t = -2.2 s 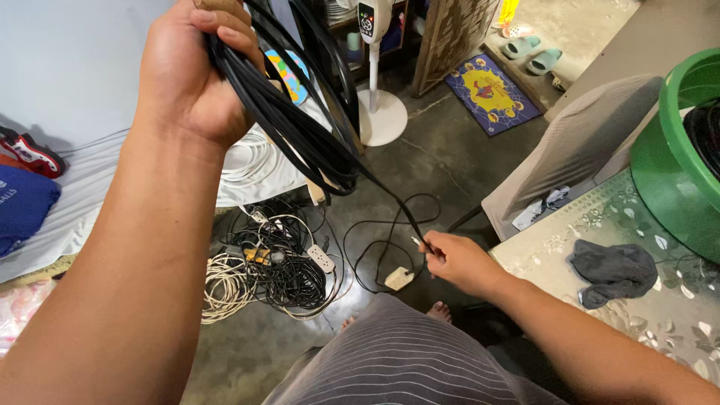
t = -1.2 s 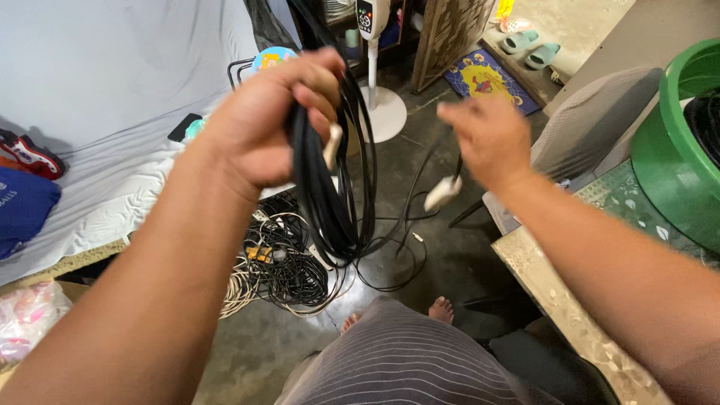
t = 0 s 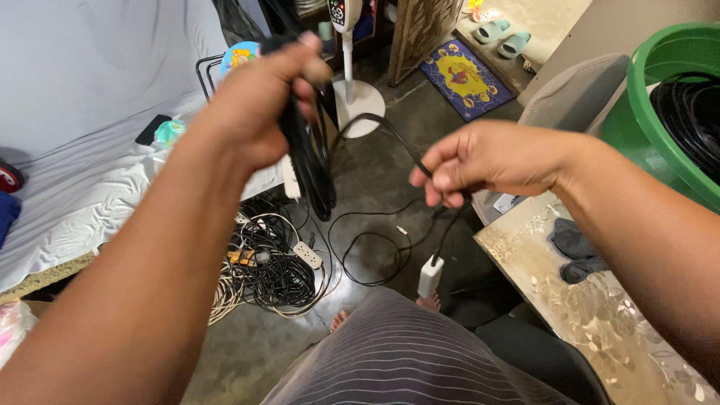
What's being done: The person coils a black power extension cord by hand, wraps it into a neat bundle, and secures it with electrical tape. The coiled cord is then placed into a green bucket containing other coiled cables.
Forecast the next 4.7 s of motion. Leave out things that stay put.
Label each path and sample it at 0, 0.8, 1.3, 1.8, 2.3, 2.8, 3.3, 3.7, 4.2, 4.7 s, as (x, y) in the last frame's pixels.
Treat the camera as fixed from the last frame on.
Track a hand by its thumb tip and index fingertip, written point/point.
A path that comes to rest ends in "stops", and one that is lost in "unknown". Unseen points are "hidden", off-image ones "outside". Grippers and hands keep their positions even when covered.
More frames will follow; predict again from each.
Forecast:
black extension cord with white sockets: (309, 146) (276, 128) (311, 162) (341, 179) (347, 150) (339, 144) (321, 172) (311, 165) (347, 174) (333, 150)
left hand: (313, 33)/(310, 57) outside/(234, 14) (326, 65)/(330, 89) (358, 101)/(366, 113) (362, 98)/(368, 95) (341, 81)/(352, 76) (322, 105)/(331, 106) (312, 99)/(317, 102) (366, 117)/(369, 128) (347, 93)/(349, 97)
right hand: (438, 182)/(421, 185) (492, 147)/(484, 144) (455, 107)/(450, 101) (412, 109)/(405, 95) (390, 181)/(375, 179) (387, 215)/(369, 217) (488, 135)/(487, 123) (506, 133)/(494, 122) (379, 148)/(389, 140) (396, 219)/(380, 225)

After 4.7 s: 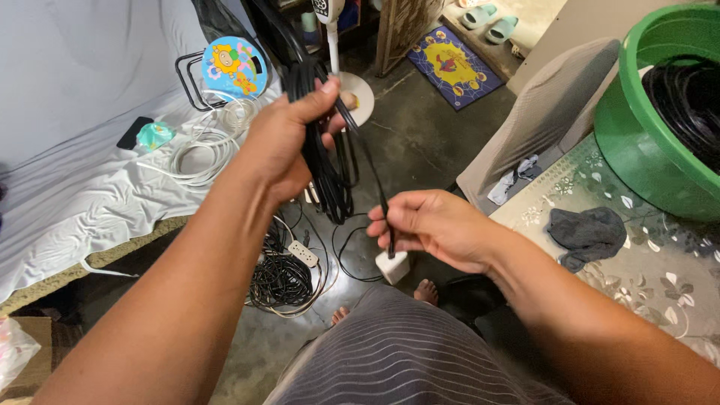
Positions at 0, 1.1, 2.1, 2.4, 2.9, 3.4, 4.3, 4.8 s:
black extension cord with white sockets: (322, 144) (343, 154) (342, 164) (350, 167) (343, 177) (335, 177) (339, 176) (331, 139)
left hand: (332, 84)/(335, 88) (361, 104)/(368, 108) (343, 99)/(350, 95) (327, 97)/(363, 100) (304, 95)/(340, 94) (293, 44)/(332, 58) (293, 38)/(346, 51) (270, 27)/(320, 34)
right hand: (392, 211)/(376, 218) (369, 175)/(377, 161) (371, 205)/(387, 152) (373, 202)/(385, 133) (415, 156)/(442, 126) (362, 219)/(349, 213) (354, 135)/(347, 114) (344, 173)/(343, 180)

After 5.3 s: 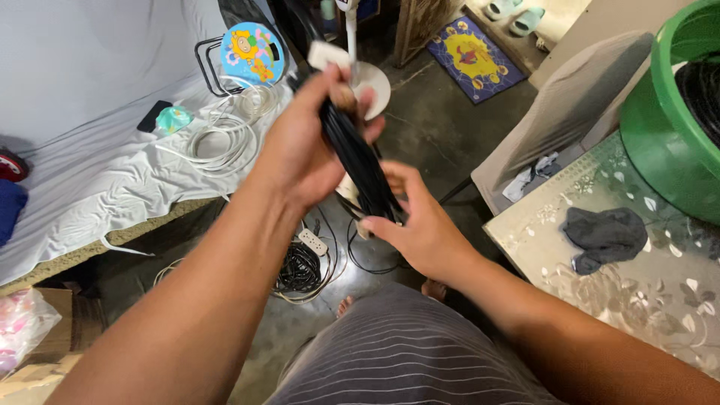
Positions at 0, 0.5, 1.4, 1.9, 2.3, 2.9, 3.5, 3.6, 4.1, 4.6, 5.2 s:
black extension cord with white sockets: (354, 152) (345, 121) (345, 126) (326, 125) (311, 117) (300, 107) (291, 93) (281, 80) (255, 71) (237, 122) (191, 130)
left hand: (328, 71)/(343, 77) (312, 15)/(332, 26) (324, 42)/(336, 26) outside/(300, 2) outside/(291, 6) outside outside outside outside (128, 11)/(138, 2) outside
right hand: (367, 219)/(377, 170) (397, 196)/(375, 201) (417, 198)/(397, 187) (390, 241)/(383, 242) (473, 123)/(477, 116) (462, 130)/(467, 118) (493, 30)/(482, 27) outside (402, 122)/(381, 123) (374, 203)/(359, 191) (394, 129)/(388, 120)

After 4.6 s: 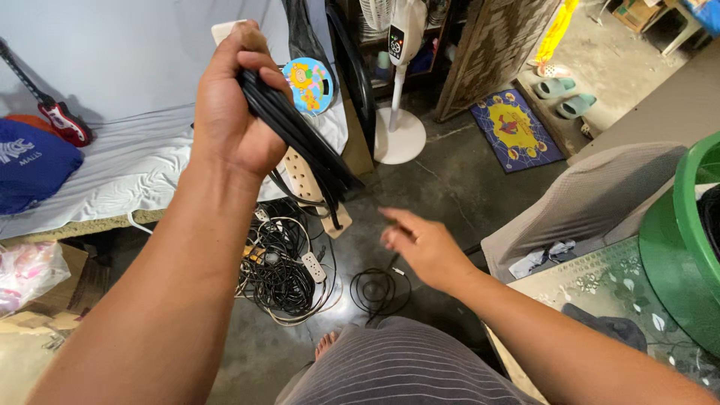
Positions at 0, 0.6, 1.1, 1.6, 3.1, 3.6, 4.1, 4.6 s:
black extension cord with white sockets: (295, 133) (258, 131) (255, 122) (256, 120) (352, 190) (310, 180) (234, 135) (247, 150)
left hand: (239, 24)/(248, 19) (202, 2)/(203, 8) outside/(187, 1) outside (393, 134)/(404, 123) (340, 114)/(340, 107) (181, 16)/(175, 5) (193, 23)/(201, 24)
right hand: (395, 234)/(382, 219) (431, 171)/(426, 162) (386, 279)/(383, 274) (444, 153)/(439, 141) (434, 116)/(418, 108) (451, 175)/(436, 160) (476, 195)/(464, 184) (471, 159)/(451, 144)

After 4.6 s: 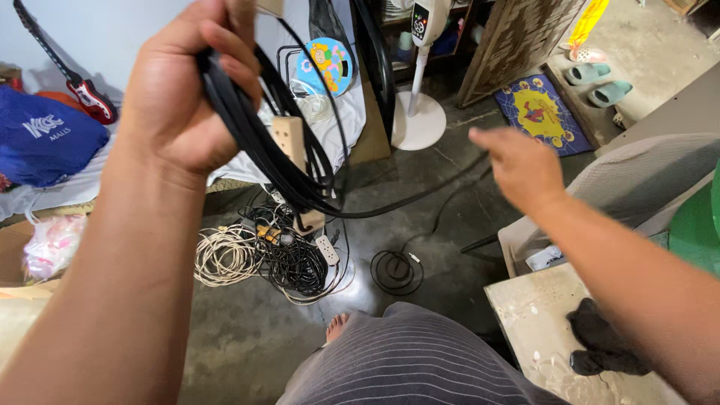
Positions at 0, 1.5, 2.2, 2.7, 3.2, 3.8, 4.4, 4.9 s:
black extension cord with white sockets: (264, 133) (342, 131) (373, 174) (379, 178) (363, 163) (369, 178) (362, 179) (331, 126)
left hand: outside (348, 75)/(341, 55) (380, 123)/(390, 124) (394, 131)/(393, 123) (364, 115)/(366, 99) (369, 120)/(379, 119) (372, 120)/(376, 118) (307, 32)/(321, 41)
right hand: (494, 151)/(473, 134) (412, 238)/(392, 237) (422, 197)/(400, 201) (418, 181)/(417, 173) (421, 257)/(396, 257) (403, 204)/(398, 199) (417, 196)/(419, 189) (427, 276)/(436, 278)

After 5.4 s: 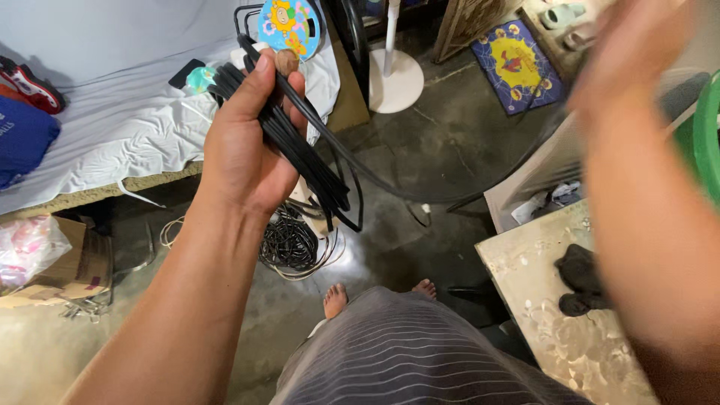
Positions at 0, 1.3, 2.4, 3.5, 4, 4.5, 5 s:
black extension cord with white sockets: (295, 141) (317, 137) (296, 122) (335, 154) (324, 150) (294, 78) (288, 83)
left hand: (265, 60)/(276, 55) (309, 73)/(323, 68) outside (323, 8)/(379, 29) outside/(336, 1) unknown

